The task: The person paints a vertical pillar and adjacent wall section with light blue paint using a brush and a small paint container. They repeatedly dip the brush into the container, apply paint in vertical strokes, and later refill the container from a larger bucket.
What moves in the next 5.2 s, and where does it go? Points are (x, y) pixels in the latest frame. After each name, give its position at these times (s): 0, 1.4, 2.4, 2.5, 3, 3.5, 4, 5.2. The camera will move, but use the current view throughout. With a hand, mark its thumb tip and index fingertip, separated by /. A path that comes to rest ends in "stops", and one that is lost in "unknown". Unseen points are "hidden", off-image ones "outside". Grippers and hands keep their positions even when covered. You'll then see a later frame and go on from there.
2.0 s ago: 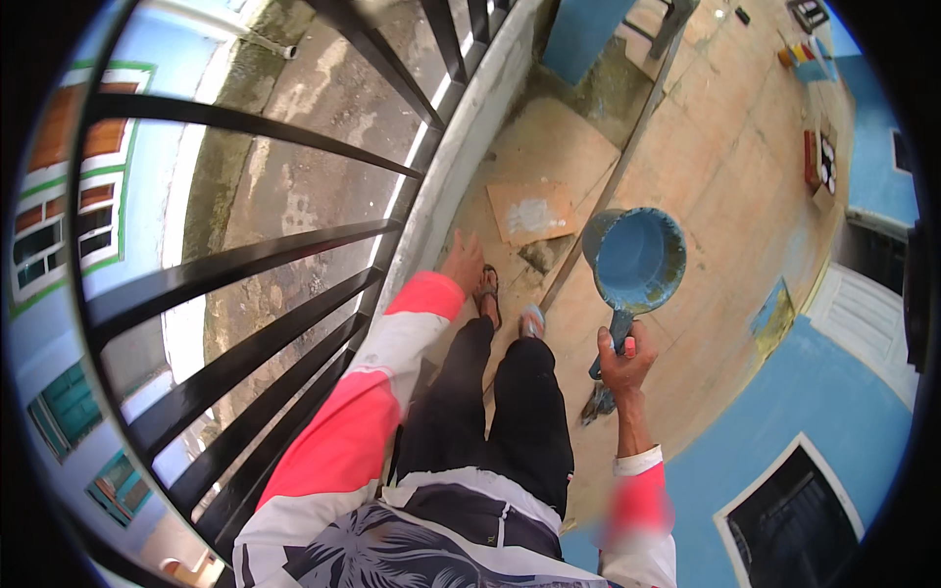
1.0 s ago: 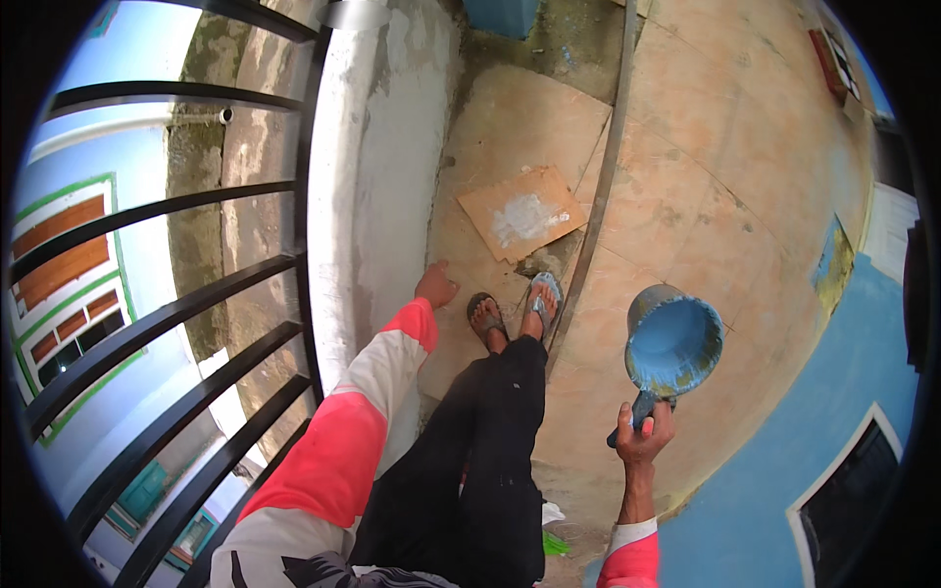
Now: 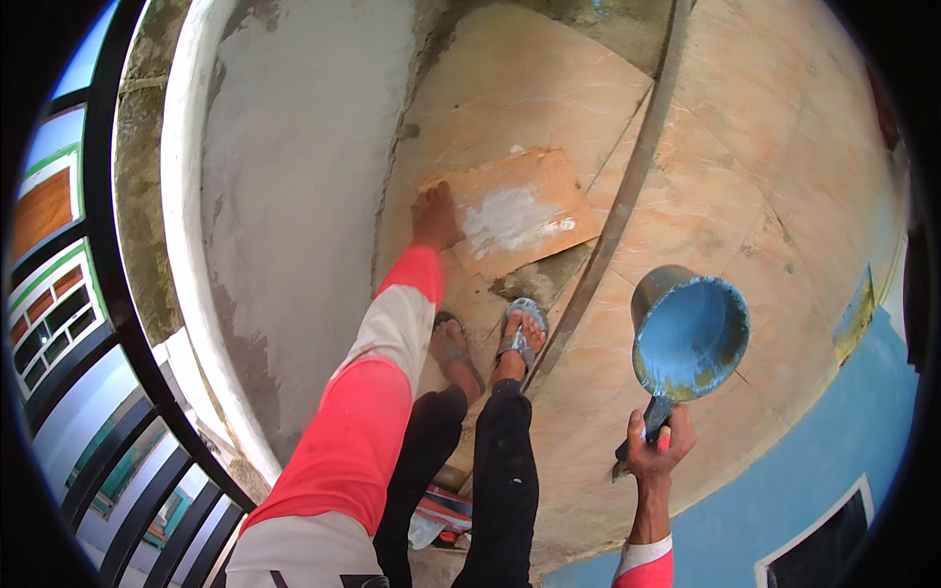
paint-stained dipper with dark handle: (688, 338) (705, 326) (478, 367) (468, 378) (370, 464) outside outside hidden
wide paintbrush with red-tipped handle: (663, 440) (669, 446) (480, 507) (470, 516) outside (775, 584) hidden (752, 521)
beige tile piece with white paint smear: (513, 215) (598, 281) (636, 352) (636, 352) (636, 352) (636, 352) (636, 352) hidden
left hand: (460, 231)/(443, 182) (583, 348)/(571, 321) (474, 477)/(498, 451) (464, 485)/(489, 460) (403, 555)/(414, 544) outside outside (802, 573)/(767, 587)
right hand: (635, 418)/(655, 422) (634, 415)/(652, 428) (452, 479)/(474, 487) (440, 492)/(462, 499) unknown

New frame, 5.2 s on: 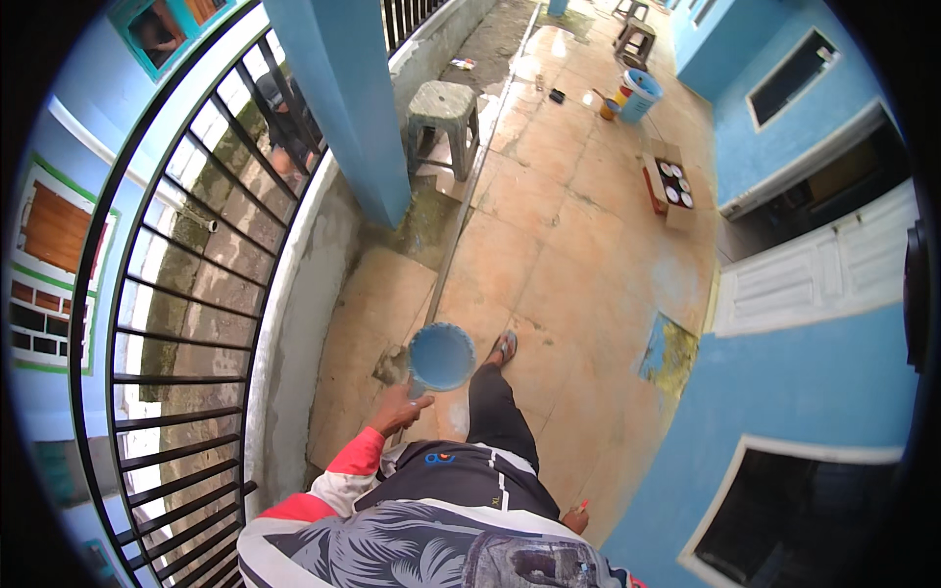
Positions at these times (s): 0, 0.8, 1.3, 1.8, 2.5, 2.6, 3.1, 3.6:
paint-stained dipper with dark handle: (441, 357) (584, 142) (625, 71) (638, 42) (622, 52) (619, 56) (624, 66) (624, 74)
wide paintbrush with red-tipped handle: (584, 507) (657, 291) (678, 244) (694, 122) (682, 102) (676, 97) (660, 96) (664, 97)
left hand: (431, 400)/(419, 409) (584, 165)/(575, 173) (624, 81)/(617, 83) (642, 48)/(638, 51) (631, 53)/(629, 55) (630, 59)/(629, 61) (634, 70)/(633, 71) (640, 79)/(635, 78)
right hand: (572, 506)/(575, 506) (647, 283)/(650, 293) (671, 236)/(669, 247) (687, 119)/(690, 126) (671, 99)/(673, 100) (664, 94)/(665, 95) (647, 95)/(647, 95) (651, 94)/(652, 95)

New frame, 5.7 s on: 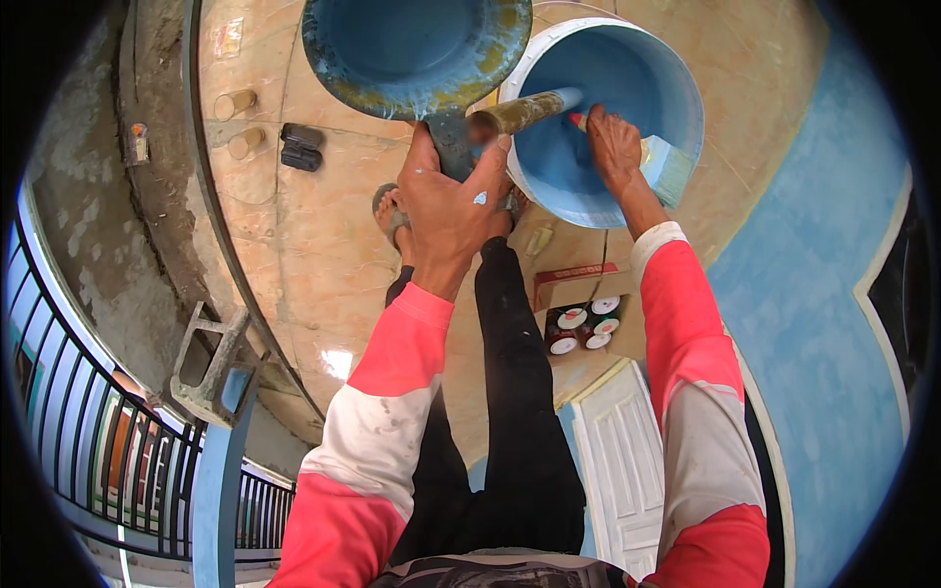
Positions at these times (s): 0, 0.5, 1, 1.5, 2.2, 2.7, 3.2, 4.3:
paint-stained dipper with dark handle: (416, 41) (389, 44) (344, 81) (484, 216) (577, 218) (620, 163) (608, 127) (625, 134)
wide paintbrush with red-tipped handle: (647, 159) (634, 161) (635, 155) (692, 229) (772, 308) (791, 323) (793, 319) (805, 311)
light blue plastic scoop: (566, 150) (558, 145) (561, 149) (628, 179) (726, 233) (743, 241) (743, 231) (743, 222)
left hand: (503, 140)/(479, 134) (478, 146)/(454, 139) (439, 179)/(420, 183) (494, 330)/(486, 327) (553, 317)/(539, 300) (594, 276)/(576, 245) (587, 237)/(562, 233) (600, 226)/(576, 211)
right hand: (599, 123)/(599, 122) (590, 125)/(590, 121) (604, 144)/(600, 127) (669, 193)/(669, 176) (763, 268)/(775, 269) (783, 278)/(795, 279) (786, 269)/(797, 270) (793, 260)/(803, 238)

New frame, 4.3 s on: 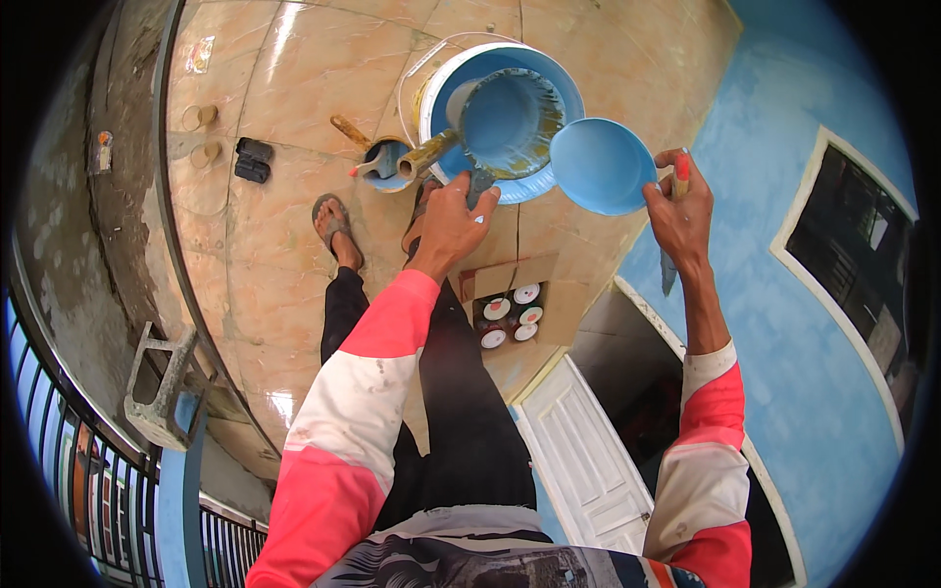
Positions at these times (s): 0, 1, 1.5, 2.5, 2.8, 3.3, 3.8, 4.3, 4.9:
wide paintbrush with red-tipped handle: (675, 220) (678, 177) (667, 162) (645, 135) (632, 126) (612, 111) (656, 135) (655, 137) (648, 136)
light blue plastic scoop: (603, 166) (602, 164) (600, 161) (592, 163) (591, 164) (588, 165) (586, 170) (588, 172) (580, 160)
right hand: (653, 185)/(657, 167) (657, 172)/(658, 153) (652, 168)/(654, 144) (644, 152)/(645, 137) (640, 142)/(639, 133) (629, 124)/(630, 125) (604, 115)/(605, 113) (599, 114)/(600, 109) (610, 116)/(608, 104)

